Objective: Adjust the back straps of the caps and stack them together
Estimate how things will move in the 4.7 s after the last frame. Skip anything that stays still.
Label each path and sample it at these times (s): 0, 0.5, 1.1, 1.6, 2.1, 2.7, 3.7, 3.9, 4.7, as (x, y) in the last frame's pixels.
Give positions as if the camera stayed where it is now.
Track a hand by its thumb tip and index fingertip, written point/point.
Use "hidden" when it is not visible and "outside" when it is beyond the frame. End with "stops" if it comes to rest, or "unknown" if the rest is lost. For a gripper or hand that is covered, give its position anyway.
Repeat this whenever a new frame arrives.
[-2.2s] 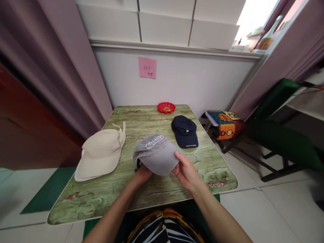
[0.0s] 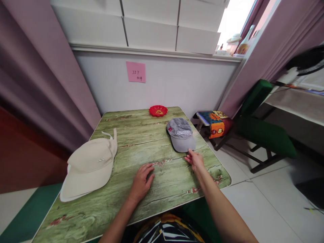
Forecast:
beige cap: (90, 165) (90, 165) (90, 165) (90, 165) (93, 165) (97, 161) (145, 166) (148, 167) (150, 168)
left hand: (152, 174)/(155, 169) (152, 174)/(155, 170) (152, 175)/(155, 171) (138, 171)/(138, 166) (92, 171)/(67, 176) (92, 163)/(86, 160) (120, 166)/(125, 160) (128, 177)/(132, 166) (144, 174)/(151, 165)
right hand: (188, 148)/(191, 152) (183, 143)/(186, 145) (186, 144)/(188, 147) (171, 164)/(173, 166) (172, 163)/(173, 165) (172, 163)/(173, 165) (173, 164)/(175, 154) (170, 172)/(175, 155) (168, 190)/(160, 190)

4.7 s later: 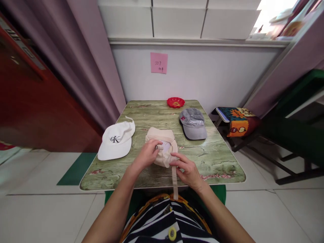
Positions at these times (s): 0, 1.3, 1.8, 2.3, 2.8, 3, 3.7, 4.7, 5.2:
left hand: (157, 150)/(164, 145) (160, 151)/(162, 145) (162, 151)/(162, 144) (162, 152)/(163, 146) (161, 153)/(166, 149) (159, 152)/(163, 149) (160, 152)/(160, 147) (161, 155)/(161, 150) (165, 154)/(163, 145)
right hand: (177, 167)/(169, 165) (180, 147)/(178, 145) (172, 148)/(171, 151) (168, 149)/(167, 152) (166, 153)/(165, 152) (168, 151)/(168, 152) (166, 150)/(167, 153) (164, 150)/(164, 153) (167, 148)/(168, 152)

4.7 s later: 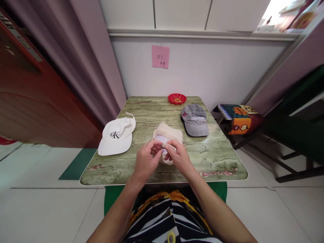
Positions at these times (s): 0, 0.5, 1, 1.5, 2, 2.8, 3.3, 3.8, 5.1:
left hand: (162, 150)/(162, 145) (166, 149)/(164, 141) (161, 146)/(163, 145) (160, 143)/(158, 143) (161, 143)/(160, 143) (164, 143)/(163, 143) stops
right hand: (165, 145)/(166, 149) (168, 144)/(169, 147) (168, 144)/(168, 147) (166, 144)/(165, 145) (169, 143)/(167, 143) (166, 144)/(165, 144) (167, 143)/(167, 148) (170, 146)/(167, 141) (171, 146)/(169, 146)

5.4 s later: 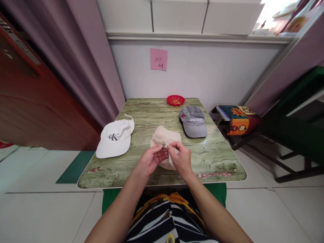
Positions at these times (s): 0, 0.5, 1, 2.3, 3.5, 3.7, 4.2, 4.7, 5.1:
beige cap: (165, 144) (165, 144) (166, 145) (166, 145) (166, 146) (166, 146) (168, 145) (165, 134) (163, 131)
left hand: (163, 147)/(164, 147) (164, 147)/(164, 147) (166, 147)/(164, 147) (163, 146)/(164, 145) (160, 144)/(159, 145) (160, 141)/(162, 136) (170, 145)/(171, 141) (163, 133)/(162, 132) (162, 133)/(159, 129)
right hand: (170, 146)/(168, 148) (170, 146)/(169, 148) (169, 147)/(168, 150) (168, 147)/(168, 150) (167, 149)/(166, 145) (166, 150)/(166, 145) (168, 145)/(166, 140) (167, 135)/(167, 131) (163, 134)/(161, 131)

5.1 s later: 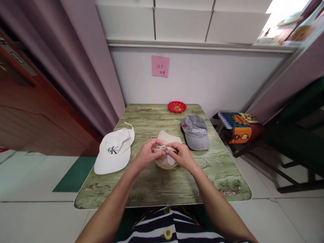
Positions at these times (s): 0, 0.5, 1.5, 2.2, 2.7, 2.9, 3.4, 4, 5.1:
right hand: (166, 152)/(164, 148) (165, 152)/(163, 151) (162, 147)/(163, 149) (162, 146)/(163, 150) (165, 147)/(166, 150) (165, 149)/(166, 150) (164, 150)/(164, 149) (165, 155)/(164, 152) (167, 150)/(166, 154)

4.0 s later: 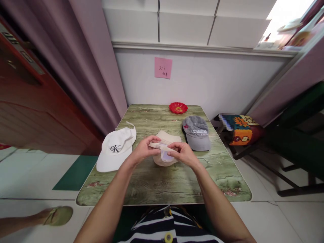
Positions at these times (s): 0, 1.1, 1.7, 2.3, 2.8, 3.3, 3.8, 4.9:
beige cap: (166, 148) (167, 150) (167, 149) (168, 150) (168, 150) (168, 149) (171, 150) (169, 163)
left hand: (162, 152)/(161, 142) (163, 153)/(163, 148) (165, 153)/(166, 149) (164, 148)/(160, 147) (165, 148)/(159, 144) (164, 149)/(163, 141) (164, 146)/(164, 149) (165, 154)/(162, 149)
right hand: (167, 154)/(166, 150) (169, 149)/(168, 152) (169, 148)/(168, 153) (164, 152)/(164, 148) (164, 152)/(164, 147) (165, 150)/(165, 146) (179, 149)/(177, 152) (173, 149)/(175, 152)

